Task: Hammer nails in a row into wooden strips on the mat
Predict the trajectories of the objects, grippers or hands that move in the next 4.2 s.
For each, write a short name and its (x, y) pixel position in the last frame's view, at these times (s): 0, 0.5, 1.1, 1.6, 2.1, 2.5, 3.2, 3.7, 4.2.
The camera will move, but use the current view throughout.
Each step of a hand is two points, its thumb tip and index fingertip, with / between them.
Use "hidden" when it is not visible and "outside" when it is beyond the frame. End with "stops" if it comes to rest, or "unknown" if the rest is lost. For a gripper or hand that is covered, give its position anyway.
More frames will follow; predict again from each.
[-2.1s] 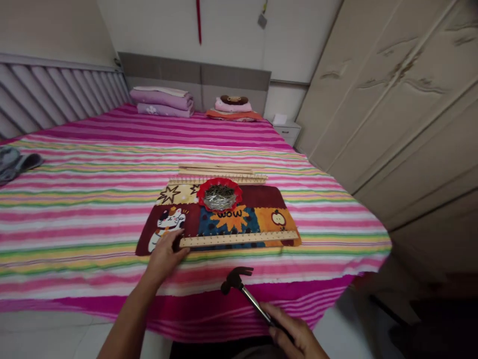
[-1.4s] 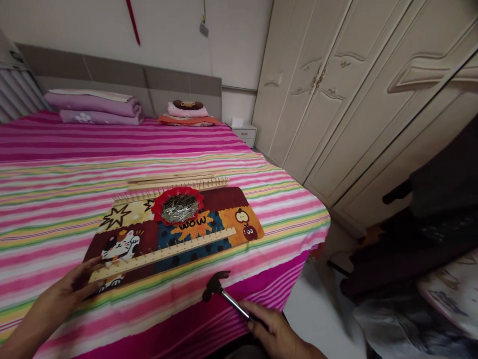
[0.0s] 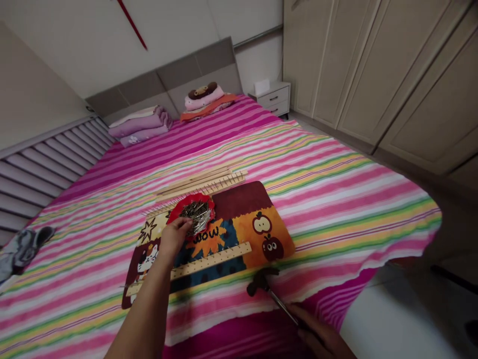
claw hammer: (276, 297) (276, 299) (277, 299) (280, 300) (281, 299) (282, 261) (293, 266) (317, 280) (317, 278)
metal nail: (191, 221) (193, 238) (231, 263) (247, 249) (247, 248) (247, 248) (245, 249) hidden hidden
left hand: (193, 222)/(192, 223) (192, 241)/(189, 234) (238, 269)/(232, 261) (247, 251)/(243, 248) unknown
right hand: (295, 326)/(283, 305) (297, 329)/(283, 305) (299, 331)/(285, 304) (301, 332)/(286, 305) (304, 334)/(289, 304) (308, 293)/(289, 263) (317, 302)/(300, 270) (332, 311)/(320, 283) (333, 308)/(323, 281)

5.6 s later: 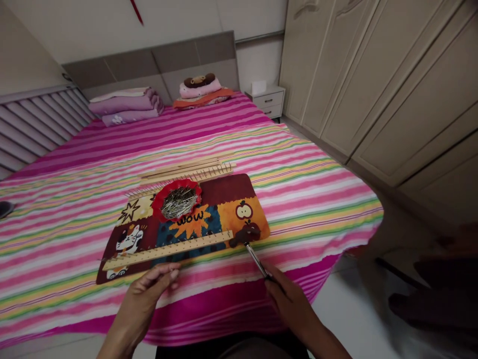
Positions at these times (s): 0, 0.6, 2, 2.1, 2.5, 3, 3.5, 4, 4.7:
claw hammer: (255, 259) (269, 259) (238, 245) (239, 243) (251, 279) (246, 278) stops
metal nail: (178, 267) (216, 237) (220, 235) (221, 234) hidden hidden hidden hidden hidden
metal nail: hidden hidden hidden hidden hidden hidden (169, 204) (195, 238) (202, 246)
left hand: (177, 271)/(176, 266) (217, 237)/(212, 238) (222, 235)/(224, 239) (222, 234)/(224, 238) (195, 235)/(197, 233) (172, 213)/(177, 212) (171, 208)/(172, 205) (195, 242)/(194, 238) (203, 251)/(201, 245)
right hand: (268, 279)/(258, 261) (280, 282)/(274, 263) (258, 269)/(244, 243) (259, 270)/(246, 244) (268, 307)/(258, 284) (259, 301)/(252, 284) stops

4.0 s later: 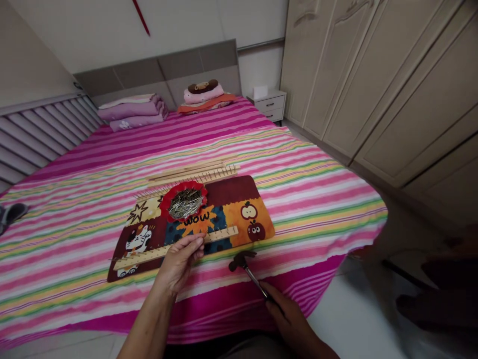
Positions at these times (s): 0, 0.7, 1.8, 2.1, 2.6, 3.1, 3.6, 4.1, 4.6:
claw hammer: (253, 278) (253, 278) (254, 276) (253, 275) (234, 237) (248, 250) (250, 278) stops
metal nail: (203, 236) (210, 244) (220, 233) (221, 234) (221, 234) (220, 235) hidden hidden hidden
left hand: (203, 240)/(202, 236) (211, 248)/(208, 244) (220, 234)/(220, 234) (221, 235)/(222, 235) (221, 236)/(225, 237) (221, 237)/(223, 236) (185, 214)/(187, 213) (186, 212)/(188, 213) (183, 212)/(181, 208)
right hand: (267, 299)/(257, 282) (267, 299)/(257, 281) (267, 299)/(258, 280) (268, 301)/(258, 280) (254, 264)/(240, 240) (268, 280)/(254, 253) (264, 297)/(255, 282) stops

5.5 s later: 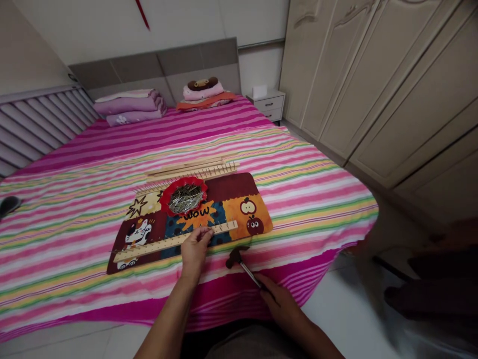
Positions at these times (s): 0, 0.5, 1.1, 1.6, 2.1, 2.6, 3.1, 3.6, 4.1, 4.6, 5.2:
claw hammer: (248, 272) (249, 273) (230, 233) (244, 257) (245, 267) (245, 267) (245, 268) (245, 268) (245, 269) (225, 233) (235, 270)
metal nail: hidden hidden hidden hidden hidden hidden (195, 227) (208, 230) (209, 230) (210, 230) hidden
left hand: (213, 231)/(210, 230) (214, 230)/(215, 230) (215, 232)/(219, 233) (214, 236)/(218, 233) (182, 207)/(188, 207) (182, 205)/(185, 207) (194, 226)/(194, 226) (207, 232)/(208, 230) (208, 232)/(212, 231) (209, 233)/(214, 232) (200, 235)/(204, 232)
right hand: (262, 290)/(250, 274) (263, 293)/(252, 276) (247, 260)/(237, 236) (257, 285)/(250, 261) (255, 287)/(250, 271) (255, 287)/(250, 272) (258, 288)/(250, 272) (259, 289)/(249, 271) (258, 291)/(249, 274) (240, 261)/(231, 237) (252, 292)/(241, 270)

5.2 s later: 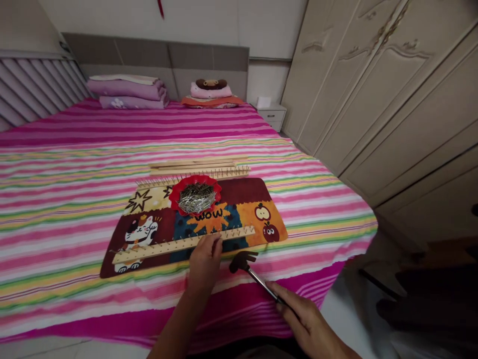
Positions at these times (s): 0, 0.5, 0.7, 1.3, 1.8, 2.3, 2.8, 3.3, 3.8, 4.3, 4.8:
claw hammer: (258, 278) (253, 275) (253, 275) (253, 274) (254, 276) (255, 277) (259, 267) (246, 247) (256, 278) stops
metal nail: hidden hidden hidden (195, 199) (213, 237) (217, 235) (219, 235) (220, 236) hidden hidden hidden
left hand: (218, 238)/(221, 235) (201, 206)/(204, 207) (202, 207)/(204, 208) (198, 199)/(195, 201) (216, 239)/(211, 240) (218, 237)/(217, 238) (220, 238)/(222, 238) (219, 240)/(221, 238) (217, 240)/(218, 238) (208, 200)/(212, 200) (208, 193)/(208, 196)
right hand: (279, 304)/(265, 279) (268, 296)/(258, 278) (269, 296)/(258, 277) (269, 297)/(257, 277) (271, 298)/(259, 278) (271, 299)/(258, 277) (280, 297)/(267, 273) (264, 271)/(251, 247) (273, 302)/(261, 280) stops

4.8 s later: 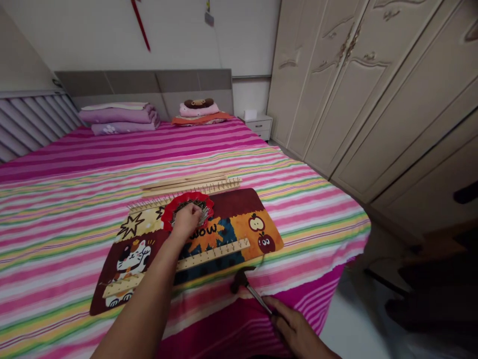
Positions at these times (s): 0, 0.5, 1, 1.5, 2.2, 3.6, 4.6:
claw hammer: (254, 293) (254, 293) (254, 295) (255, 294) (255, 294) (251, 285) (228, 267)
metal nail: (202, 210) (201, 255) (205, 255) (201, 274) (198, 260) (207, 254) (206, 256)
left hand: (200, 210)/(201, 213) (202, 256)/(199, 255) (205, 255)/(203, 254) (200, 278)/(199, 272) (199, 262)/(197, 259) (207, 257)/(210, 256) (206, 259)/(212, 259)
right hand: (273, 316)/(259, 298) (272, 316)/(260, 297) (273, 316)/(261, 297) (274, 316)/(261, 299) (274, 317)/(260, 299) (271, 314)/(258, 290) (249, 290)/(234, 266)

